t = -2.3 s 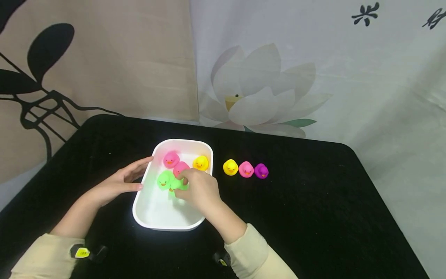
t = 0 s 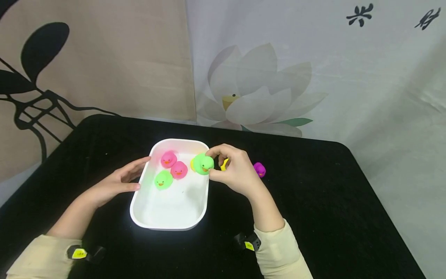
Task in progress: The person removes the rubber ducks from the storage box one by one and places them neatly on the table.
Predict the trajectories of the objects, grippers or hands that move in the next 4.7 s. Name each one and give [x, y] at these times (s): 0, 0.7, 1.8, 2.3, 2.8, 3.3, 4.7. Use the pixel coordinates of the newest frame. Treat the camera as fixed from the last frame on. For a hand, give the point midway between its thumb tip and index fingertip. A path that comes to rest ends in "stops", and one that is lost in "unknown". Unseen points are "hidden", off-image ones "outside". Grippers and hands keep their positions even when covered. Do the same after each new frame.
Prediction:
green rubber duck: [203, 164] [231, 153] [269, 157] [277, 161] [278, 166] [276, 170] [276, 171]
right hand: [205, 164] [234, 155] [269, 157] [276, 160] [277, 165] [276, 169] [273, 159]

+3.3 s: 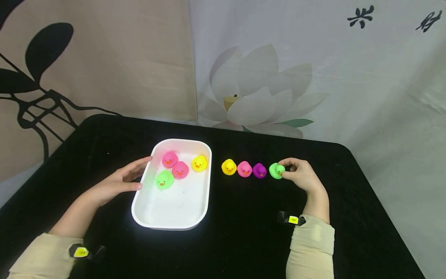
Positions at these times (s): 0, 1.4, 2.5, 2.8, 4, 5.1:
right hand: [276, 170] [274, 160] [228, 147] [214, 151] [170, 175] [158, 176]

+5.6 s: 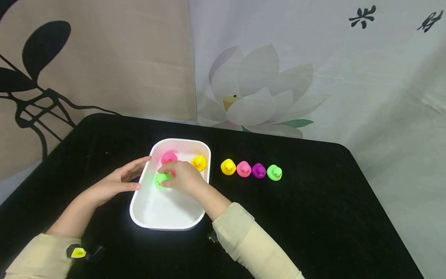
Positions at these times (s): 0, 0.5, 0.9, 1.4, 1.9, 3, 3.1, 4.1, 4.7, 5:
green rubber duck: [163, 181] [163, 181] [164, 177] [168, 173] [178, 169] [221, 164] [224, 164] [273, 157] [289, 160] [295, 164]
right hand: [156, 178] [156, 178] [156, 174] [162, 171] [173, 168] [218, 163] [221, 163] [272, 158] [289, 160] [295, 163]

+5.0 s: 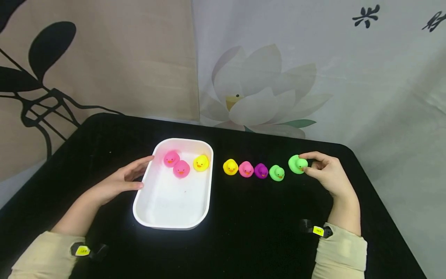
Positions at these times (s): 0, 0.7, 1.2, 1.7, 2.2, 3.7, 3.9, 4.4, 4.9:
green rubber duck: [298, 164] [297, 170] [296, 173] [294, 174] [292, 174] hidden hidden [293, 174] [293, 174]
right hand: [297, 163] [296, 169] [295, 172] [292, 173] [290, 173] [264, 151] [253, 152] [226, 164] [203, 172]

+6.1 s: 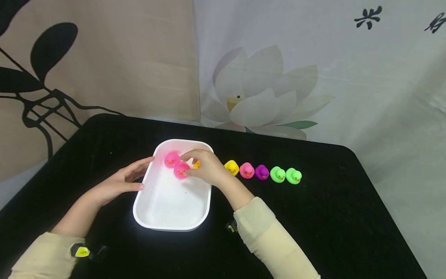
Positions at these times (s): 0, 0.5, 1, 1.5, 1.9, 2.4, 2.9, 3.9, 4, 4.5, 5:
pink rubber duck: [181, 170] [182, 170] [182, 170] [184, 172] [184, 167] [186, 164] [200, 161] [246, 161] [251, 160] [278, 160] [300, 160]
right hand: [179, 166] [177, 167] [177, 169] [178, 169] [177, 167] [180, 165] [195, 162] [245, 163] [251, 163] [279, 162] [301, 162]

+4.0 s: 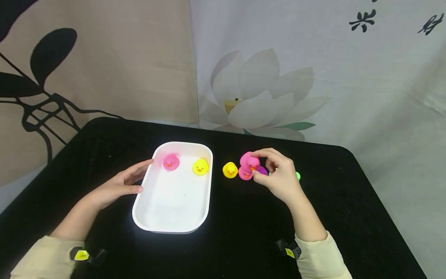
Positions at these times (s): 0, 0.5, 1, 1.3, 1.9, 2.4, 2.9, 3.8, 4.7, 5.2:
pink rubber duck: [249, 162] [276, 162] [297, 161] [306, 163] [314, 168] [314, 172] [311, 176] [308, 178] stops
right hand: [249, 165] [277, 163] [299, 163] [306, 164] [314, 169] [314, 172] [311, 176] [308, 179] [311, 167] [302, 158]

